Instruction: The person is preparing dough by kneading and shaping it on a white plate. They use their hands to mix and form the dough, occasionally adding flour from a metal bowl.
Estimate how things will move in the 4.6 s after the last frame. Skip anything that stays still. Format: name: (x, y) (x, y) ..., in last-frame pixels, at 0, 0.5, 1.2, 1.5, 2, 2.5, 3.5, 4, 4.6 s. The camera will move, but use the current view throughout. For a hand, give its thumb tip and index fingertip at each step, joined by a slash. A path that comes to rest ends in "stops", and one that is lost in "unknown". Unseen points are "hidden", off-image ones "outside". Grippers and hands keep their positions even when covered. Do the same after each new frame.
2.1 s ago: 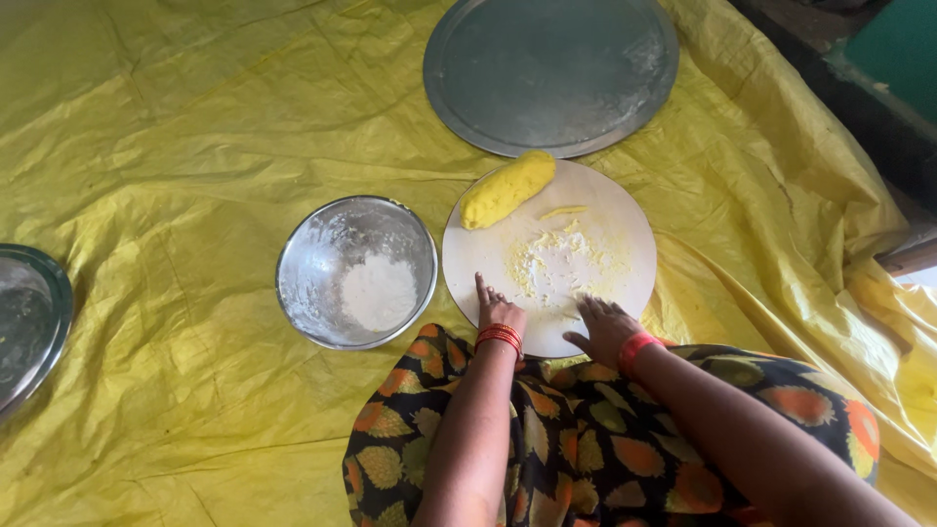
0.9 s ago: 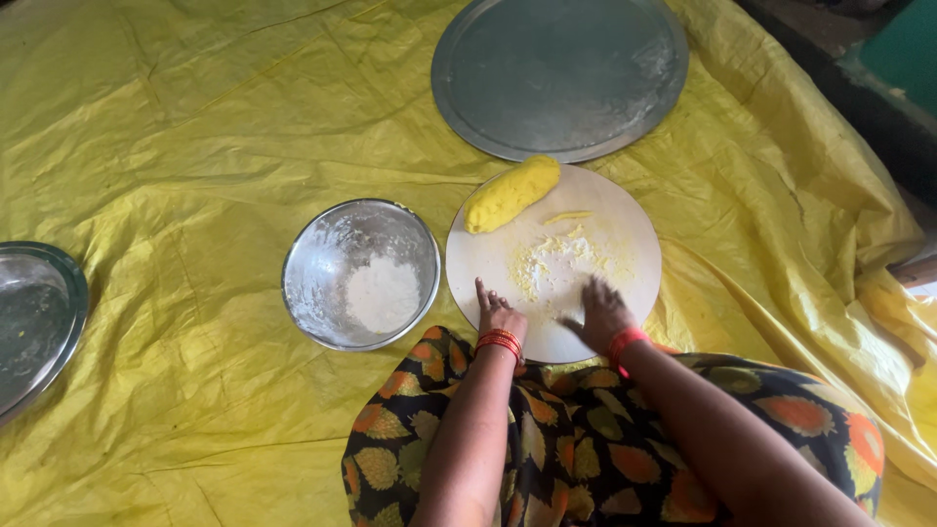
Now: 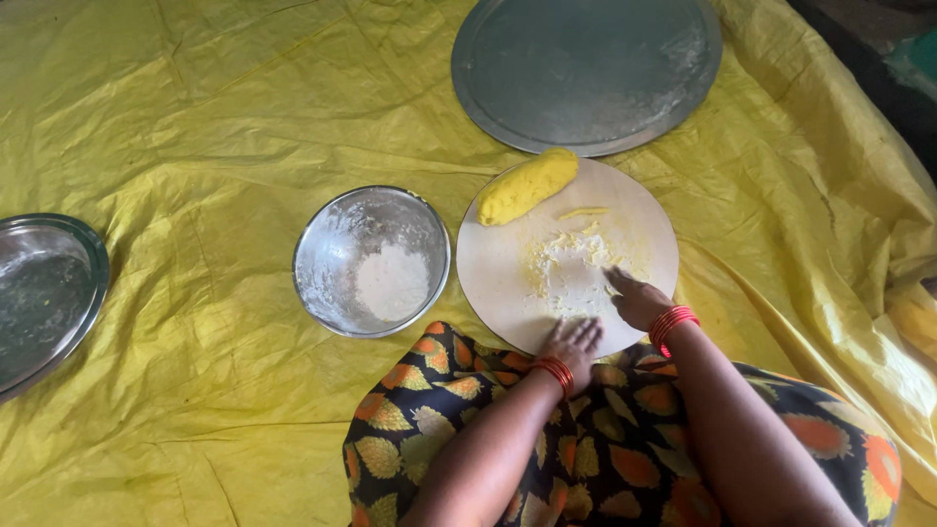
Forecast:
left hand: (596, 364)/(601, 326) (521, 321)/(510, 290) (514, 339)/(508, 335) (513, 333)/(508, 335) (515, 344)/(510, 341) (522, 320)/(511, 325) (521, 322)/(506, 328) stops
right hand: (613, 300)/(604, 271) (551, 356)/(561, 309) (535, 331)/(559, 280) (523, 376)/(537, 327) (522, 308)/(536, 270) (529, 338)/(537, 300) (527, 307)/(540, 265) (534, 303)/(548, 266) (555, 286)/(573, 256)

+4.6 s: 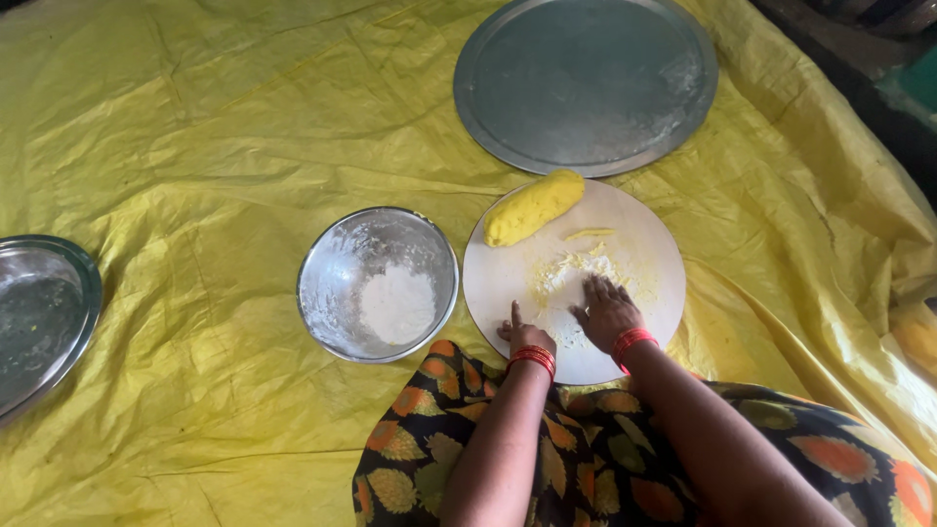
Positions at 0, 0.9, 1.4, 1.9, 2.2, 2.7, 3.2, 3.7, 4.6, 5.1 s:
left hand: (533, 345)/(517, 347) (534, 347)/(518, 345) (536, 353)/(517, 349) (555, 386)/(519, 349) (556, 379)/(519, 345) (557, 379)/(521, 343) (551, 383)/(521, 343) (551, 381)/(520, 345) (553, 379)/(520, 345) (553, 373)/(518, 343)
right hand: (572, 307)/(588, 276) (579, 298)/(601, 272) (579, 279)/(607, 245) (572, 311)/(597, 277) (575, 278)/(603, 246) (565, 313)/(595, 276) (573, 275)/(607, 239) (574, 305)/(607, 270) (581, 303)/(616, 269) (572, 312)/(608, 278)

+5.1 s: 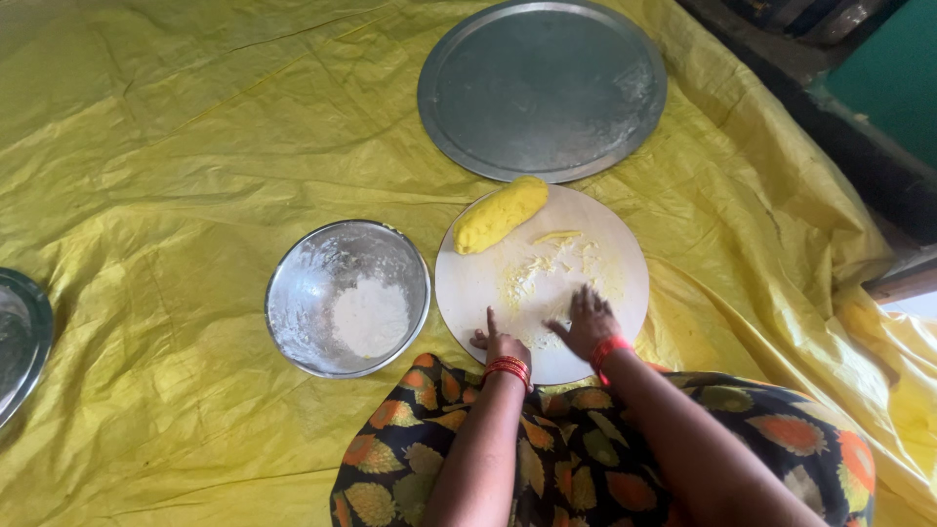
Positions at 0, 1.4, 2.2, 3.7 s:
right hand: (547, 320)/(580, 285) (556, 278)/(586, 241) (558, 285)/(589, 249) (534, 319)/(552, 293)

